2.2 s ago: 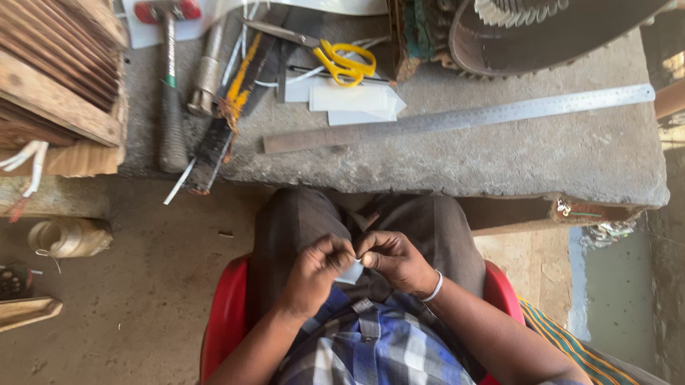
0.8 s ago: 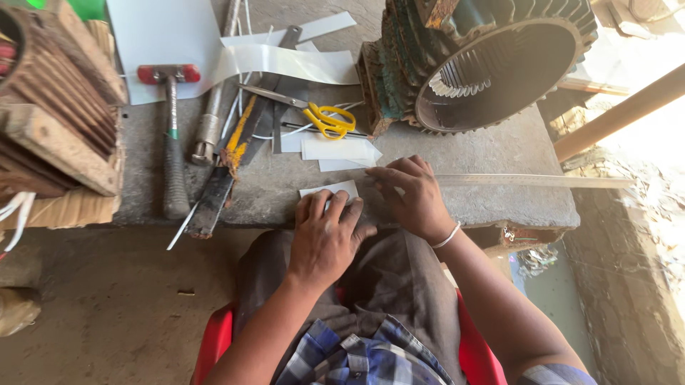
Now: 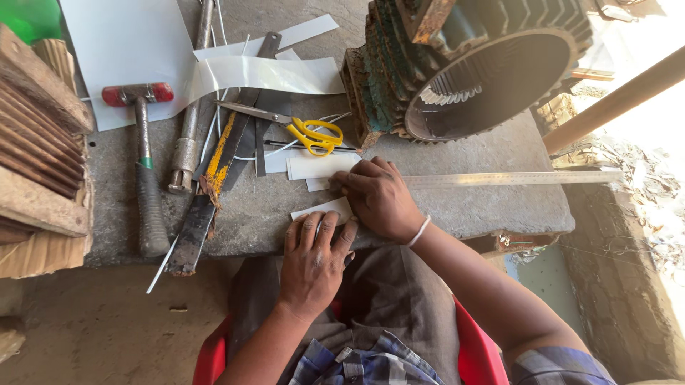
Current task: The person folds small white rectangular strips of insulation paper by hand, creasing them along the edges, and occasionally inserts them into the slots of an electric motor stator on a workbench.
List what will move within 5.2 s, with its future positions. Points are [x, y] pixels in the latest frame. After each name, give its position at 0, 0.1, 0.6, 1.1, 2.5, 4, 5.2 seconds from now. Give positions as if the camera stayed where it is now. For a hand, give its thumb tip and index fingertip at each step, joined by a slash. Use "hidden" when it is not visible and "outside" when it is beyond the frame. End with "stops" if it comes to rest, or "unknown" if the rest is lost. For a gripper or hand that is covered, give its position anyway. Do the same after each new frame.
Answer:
long steel ruler: [476, 180] [478, 181] [467, 179] [466, 178] [469, 168] [379, 180] [379, 180]
small white insulation paper strip: [323, 212] [323, 211] [319, 212] [342, 217] [333, 213] [388, 290] [505, 201]
left hand: [354, 250]/[352, 219] [353, 252]/[351, 219] [346, 253]/[330, 216] [338, 249]/[345, 227] [362, 249]/[355, 221] [364, 298]/[354, 265] [272, 135]/[268, 116]
right hand: [350, 194]/[336, 179] [348, 189]/[338, 174] [360, 226]/[343, 210] [380, 193]/[376, 186] [362, 205]/[343, 190] [388, 323]/[387, 270] [491, 206]/[508, 189]

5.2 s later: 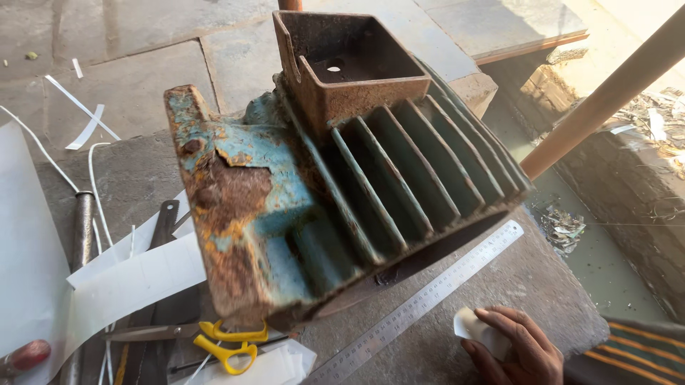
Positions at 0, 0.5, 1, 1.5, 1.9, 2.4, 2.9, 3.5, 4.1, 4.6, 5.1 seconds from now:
small white insulation paper strip: [479, 330] [472, 288] hidden hidden hidden hidden hidden hidden hidden hidden hidden
small white insulation paper strip: [255, 370] [255, 370] [255, 370] [255, 370] [255, 370] [255, 370] [255, 370] [255, 370] [216, 359] outside outside
left hand: [177, 328]/[168, 306] outside outside outside outside outside outside outside outside outside outside
right hand: [464, 341]/[479, 311] [456, 285]/[471, 265] [389, 228]/[393, 227] [385, 223]/[386, 213] [397, 222]/[402, 226] [391, 216]/[392, 212] [399, 207]/[404, 200] outside outside/[187, 369] outside outside

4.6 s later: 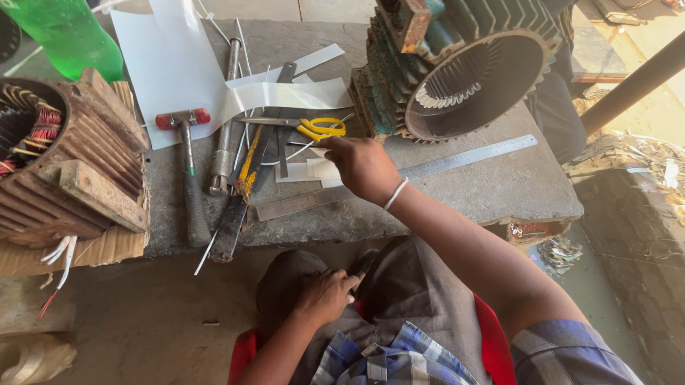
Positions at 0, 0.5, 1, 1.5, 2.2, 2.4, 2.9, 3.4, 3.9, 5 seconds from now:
small white insulation paper strip: [324, 156] [390, 310] [394, 305] [397, 298] [399, 298] [390, 297] [383, 303] [380, 301] [379, 296] [381, 306]
left hand: [352, 300]/[358, 281] [392, 287]/[389, 272] [398, 280]/[395, 268] [409, 271]/[408, 262] [405, 276]/[402, 270] [395, 277]/[397, 275] [385, 276]/[386, 274] [392, 276]/[393, 278] [392, 275]/[390, 280] [393, 281]/[388, 282]
right hand: [326, 156]/[318, 143] [404, 287]/[401, 278] [411, 278]/[410, 275] [413, 273]/[403, 265] [417, 269]/[410, 271] [411, 271]/[401, 272] [406, 273]/[396, 275] [401, 273]/[392, 275] [398, 279]/[393, 281] [406, 308]/[398, 301]

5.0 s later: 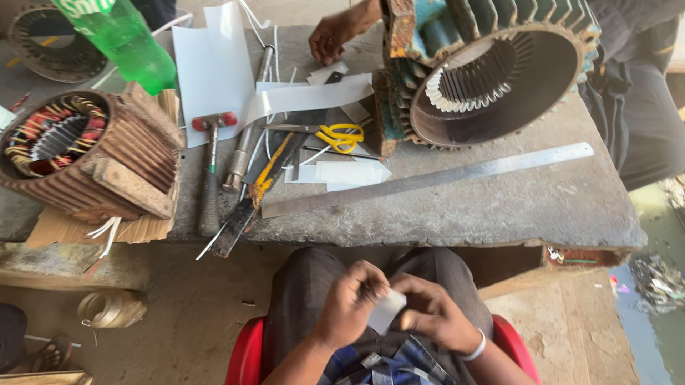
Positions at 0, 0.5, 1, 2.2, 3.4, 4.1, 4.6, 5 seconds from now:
small white insulation paper strip: [385, 309] [386, 305] [389, 309] [392, 307] [383, 300] [384, 308] [388, 321] [334, 327]
left hand: [388, 287]/[384, 287] [363, 297]/[361, 281] [386, 286]/[386, 279] [388, 284]/[386, 277] [379, 287]/[379, 285] [381, 295]/[381, 293] [388, 320]/[384, 319] [335, 334]/[331, 333]
right hand: [400, 316]/[396, 308] [385, 291]/[382, 275] [396, 290]/[392, 286] [398, 285]/[391, 281] [395, 286]/[386, 288] [394, 295]/[389, 295] [397, 312]/[393, 311] [337, 327]/[339, 322]

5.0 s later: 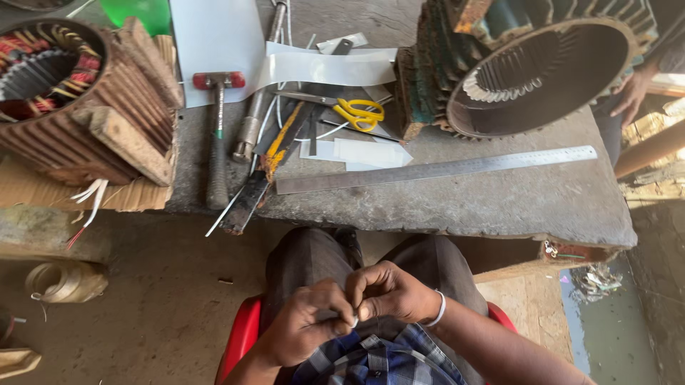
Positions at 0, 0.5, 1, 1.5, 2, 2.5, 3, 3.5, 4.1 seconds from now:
long steel ruler: [437, 170] [438, 163] [566, 192] [535, 193] [537, 180] [536, 185] [539, 189] stops
small white insulation paper strip: [353, 321] [264, 237] [372, 193] [374, 192] [377, 196] [376, 198] [383, 204] [371, 196] [375, 195]
left hand: [353, 328]/[349, 327] [279, 247]/[274, 243] [393, 209]/[397, 205] [383, 227]/[400, 202] [388, 229]/[401, 205] [380, 225]/[379, 196] [387, 231]/[395, 217] [388, 233]/[397, 207] [385, 228]/[399, 205]
right hand: [360, 321]/[358, 315] [289, 190]/[290, 171] [441, 181]/[437, 167] [410, 208]/[400, 186] [403, 175]/[393, 160] [408, 197]/[393, 178] [421, 188]/[415, 178] [407, 207]/[395, 188] [400, 181]/[392, 165]

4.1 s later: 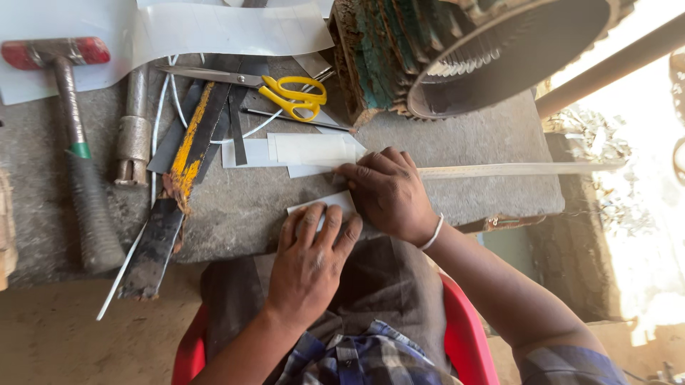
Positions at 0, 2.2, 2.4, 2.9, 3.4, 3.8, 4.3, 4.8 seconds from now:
long steel ruler: [482, 170] [394, 177] stops
small white insulation paper strip: [323, 206] [391, 280] [483, 182] [493, 140] [503, 101] [510, 73] hidden hidden
left hand: [340, 245]/[354, 216] [309, 250]/[295, 230] [327, 277]/[322, 254] [332, 267]/[353, 250] [332, 266]/[352, 243] [334, 266]/[353, 240] [333, 269]/[353, 243] [337, 273]/[346, 254]
right hand: [353, 187]/[343, 169] [395, 296]/[397, 267] [464, 184]/[486, 168] [515, 71]/[520, 65] [508, 75]/[504, 59] [502, 84]/[514, 80] [502, 64]/[508, 61] [506, 55]/[509, 50]

